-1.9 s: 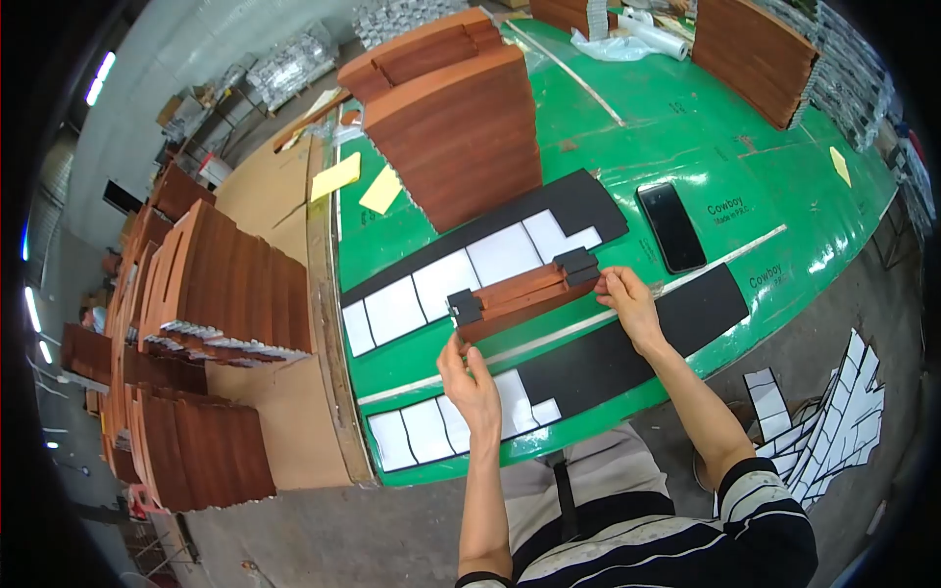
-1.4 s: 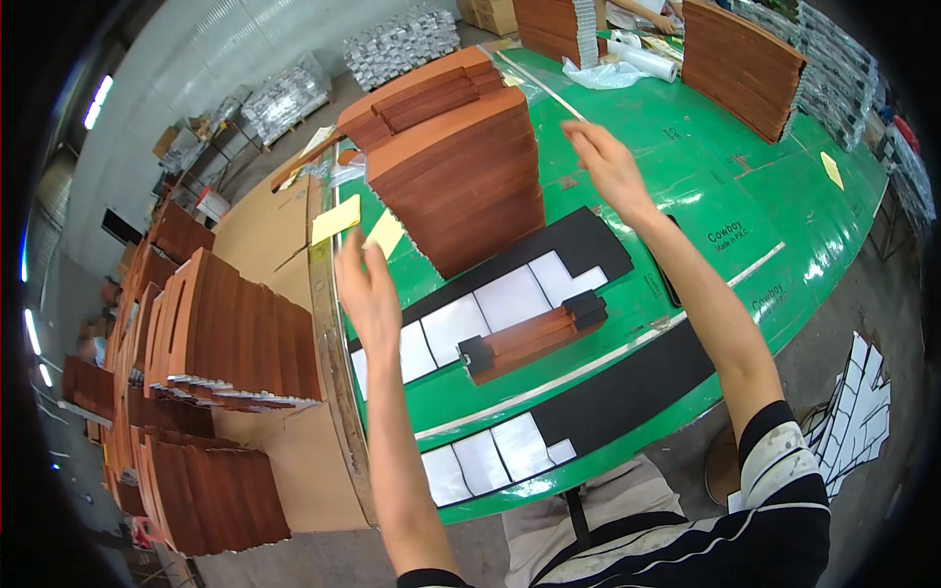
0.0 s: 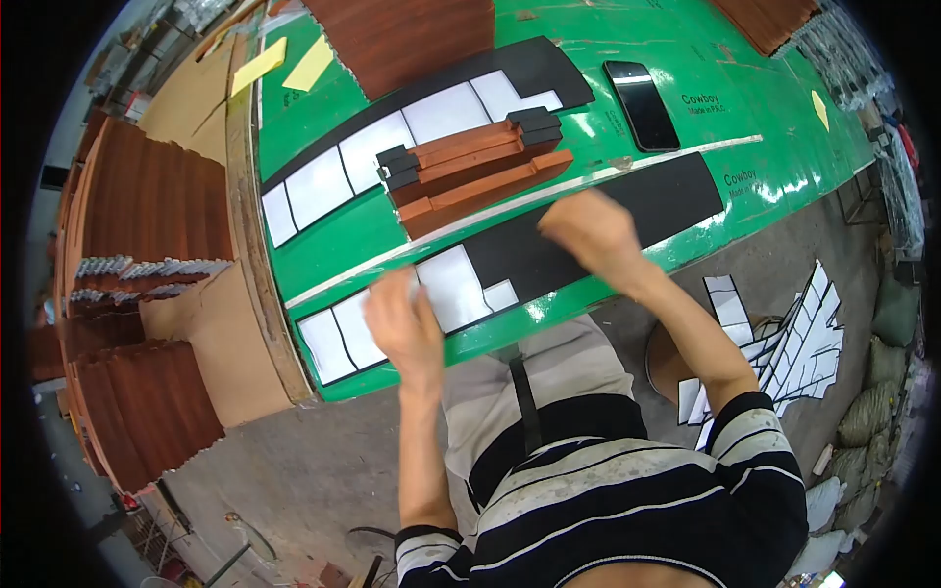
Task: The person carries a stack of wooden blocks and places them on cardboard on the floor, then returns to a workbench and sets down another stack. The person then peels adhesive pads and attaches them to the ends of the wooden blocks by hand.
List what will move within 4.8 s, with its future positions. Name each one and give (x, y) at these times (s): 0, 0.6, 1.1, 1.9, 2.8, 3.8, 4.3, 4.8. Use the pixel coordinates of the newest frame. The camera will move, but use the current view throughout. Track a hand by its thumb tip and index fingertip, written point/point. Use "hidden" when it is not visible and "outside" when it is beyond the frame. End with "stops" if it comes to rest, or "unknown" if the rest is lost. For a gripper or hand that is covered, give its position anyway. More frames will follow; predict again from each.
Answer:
reddish-brown wooden block: (488, 191) (488, 191) (488, 191) (444, 213) (462, 207) (489, 188) stops
black adhesive pad: (491, 262) (480, 263) (427, 194) (405, 210) (410, 210) hidden hidden (415, 207)
black adhesive pad: hidden hidden hidden hidden hidden (536, 80) (534, 79) (598, 110)
left hand: (420, 290)/(406, 269) (494, 330)/(497, 308) (400, 246)/(378, 226) (410, 227)/(395, 212) (409, 225)/(394, 212) (474, 92)/(489, 79) (473, 116)/(492, 119) (496, 117)/(502, 95)
right hand: (553, 232)/(553, 224) (514, 288)/(506, 277) (444, 205)/(436, 188) (428, 214)/(414, 197) (444, 202)/(430, 180) (549, 91)/(545, 83) (549, 93)/(544, 86) (609, 110)/(591, 106)

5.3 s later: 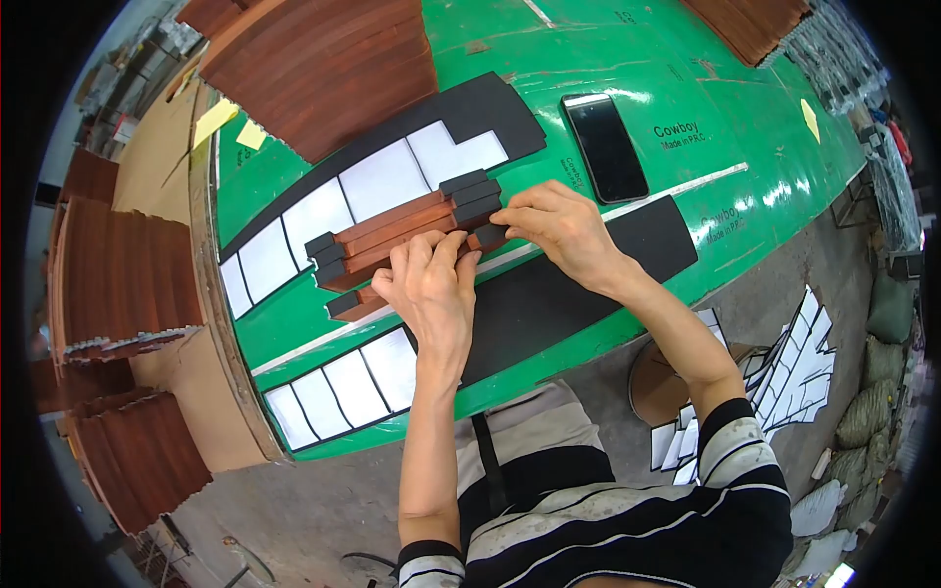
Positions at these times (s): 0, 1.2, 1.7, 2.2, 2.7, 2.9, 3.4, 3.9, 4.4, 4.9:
reddish-brown wooden block: (385, 291) (381, 292) (379, 294) (378, 296) (384, 291) (383, 293) (417, 272) (411, 251) stops
reddish-brown wooden block: hidden hidden hidden hidden hidden hidden outside outside outside (426, 283)
black adhesive pad: (490, 235) (481, 239) (481, 238) (492, 237) (499, 238) (494, 239) (487, 231) (486, 207) stops
left hand: (472, 257)/(459, 236) (472, 256)/(456, 239) (474, 254)/(462, 235) (473, 254)/(466, 236) (468, 257)/(479, 237) (469, 258)/(482, 239) (353, 337)/(319, 324) (218, 199)/(202, 176) (178, 77)/(174, 66) (350, 333)/(333, 320)
right hand: (513, 235)/(501, 217) (506, 239)/(496, 223) (507, 236)/(497, 222) (516, 234)/(509, 217) (498, 227)/(517, 211) (502, 223)/(509, 217) (524, 211)/(517, 209) (498, 15)/(484, 14) outside (516, 252)/(517, 228)

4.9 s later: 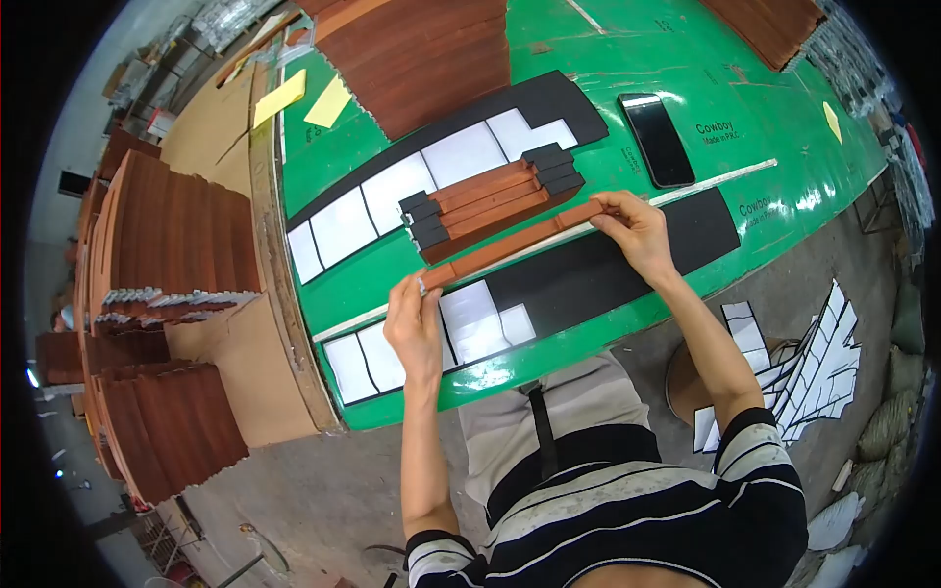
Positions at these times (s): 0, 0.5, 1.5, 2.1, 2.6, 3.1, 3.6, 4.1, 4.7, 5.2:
reddish-brown wooden block: (512, 244) (511, 252) (509, 245) (505, 246) (505, 246) (505, 246) (466, 265) (467, 264) (474, 261) (476, 255)
black adhesive pad: hidden hidden (514, 309) (509, 309) (502, 301) (460, 267) (433, 266) (433, 266) (436, 261) (443, 262)
left hand: (433, 290)/(419, 277) (440, 298)/(422, 284) (433, 285)/(417, 273) (520, 366)/(520, 350) (518, 367)/(518, 353) (440, 318)/(424, 300) (430, 279)/(416, 267) (429, 279)/(415, 267) (428, 277)/(415, 264) (434, 286)/(428, 264)
right hand: (591, 221)/(592, 200) (589, 226)/(590, 208) (588, 222)/(587, 201) (533, 328)/(522, 316) (520, 307)/(521, 301) (469, 271)/(461, 259) (447, 267)/(438, 252) (446, 267)/(438, 252) (460, 261)/(449, 246) (501, 260)/(482, 247)

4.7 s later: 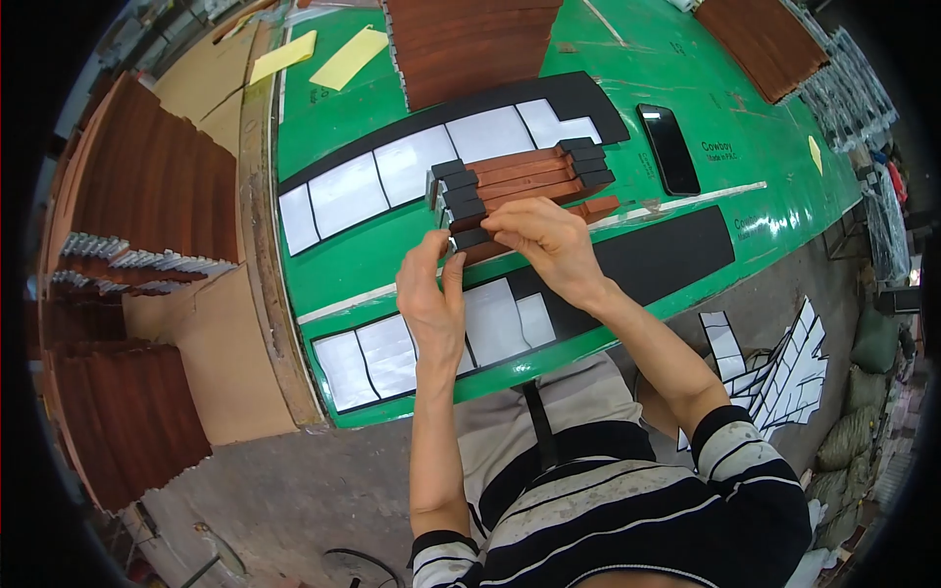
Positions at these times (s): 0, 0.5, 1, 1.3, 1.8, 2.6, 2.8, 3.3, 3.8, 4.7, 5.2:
reddish-brown wooden block: (497, 244) (501, 237) (536, 228) (536, 228) (536, 228) (536, 228) (487, 248) stops
black adhesive pad: hidden hidden (575, 107) (569, 110) (621, 94) (647, 253) (619, 208) (600, 204) stops
left hand: (458, 254)/(445, 238) (463, 265)/(465, 238) (553, 127)/(569, 121) (529, 138)/(548, 140) (555, 117)/(559, 104) (626, 290)/(618, 246) (588, 230)/(585, 198) (588, 220)/(580, 204) unknown
right hand: (502, 238)/(493, 221) (548, 240)/(537, 223) (586, 117)/(586, 112) (584, 123)/(585, 119) (622, 87)/(614, 94) (649, 264)/(651, 242) (631, 219)/(627, 198) (618, 214)/(610, 195) stops

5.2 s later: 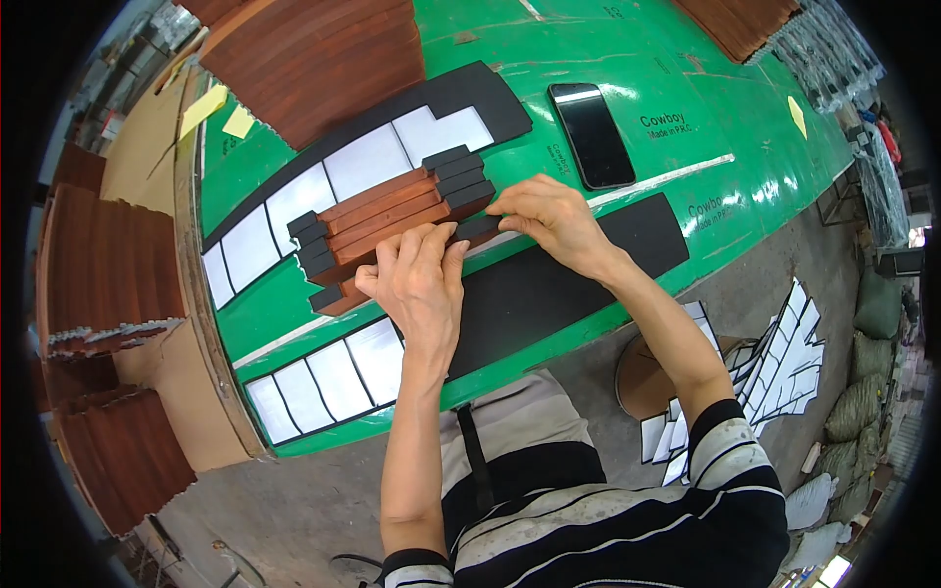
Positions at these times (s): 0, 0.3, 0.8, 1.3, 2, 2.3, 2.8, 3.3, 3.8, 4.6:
reddish-brown wooden block: (359, 291) (362, 289) (368, 281) (405, 250) stops
reddish-brown wooden block: outside outside outside outside outside (299, 123) (416, 267) (415, 270) (415, 270) (378, 297)
black adhesive pad: (476, 229) (479, 226) (482, 226) (477, 202) stops
black adhesive pad: hidden hidden hidden hidden hidden hidden (414, 322) (412, 326) (403, 322) (348, 299)
left hand: (461, 243)/(448, 227) (460, 243)/(451, 228) (448, 259)/(457, 236) (322, 308)/(310, 289) (197, 47)/(201, 42) (199, 227)/(168, 201) (338, 320)/(319, 305) (428, 386)/(422, 366) (436, 388)/(431, 371) (345, 328)/(318, 309)
right hand: (502, 228)/(493, 211) (500, 227)/(495, 211) (504, 203)/(498, 197) (516, 195)/(512, 184) outside (483, 38)/(481, 16) (507, 228)/(507, 207) (428, 347)/(421, 338) (419, 333)/(411, 320) (354, 308)/(345, 287)

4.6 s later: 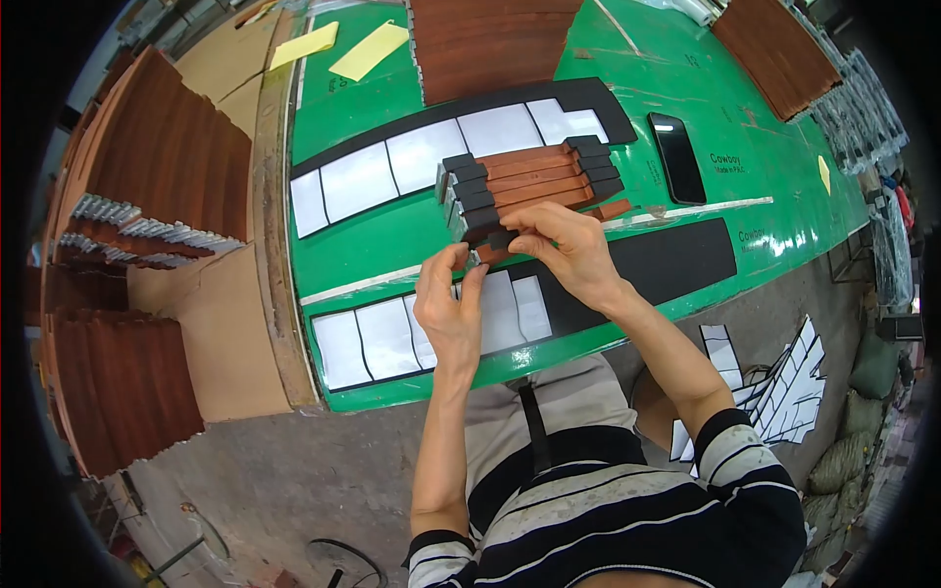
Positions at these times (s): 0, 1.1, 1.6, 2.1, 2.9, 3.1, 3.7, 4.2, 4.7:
reddish-brown wooden block: (507, 250) (508, 249) (514, 249) (589, 217) (564, 219) (564, 219) (564, 219) (602, 223) (587, 228)
black adhesive pad: hidden hidden hidden hidden (577, 100) (575, 102) (654, 117) (660, 210) (651, 280)
left hand: (481, 268)/(460, 244) (482, 262)/(467, 245) (483, 261)/(467, 243) (476, 264)/(480, 240) (542, 134)/(550, 115) (542, 140)/(559, 139) (557, 118)/(573, 107) (602, 239)/(610, 219) (641, 295)/(637, 278)
right hand: (514, 245)/(509, 224) (502, 253)/(500, 233) (514, 247)/(510, 224) (531, 256)/(512, 239) (589, 111)/(590, 105) (586, 113)/(589, 107) (660, 117)/(644, 127) (667, 214)/(655, 218) (657, 296)/(657, 272)

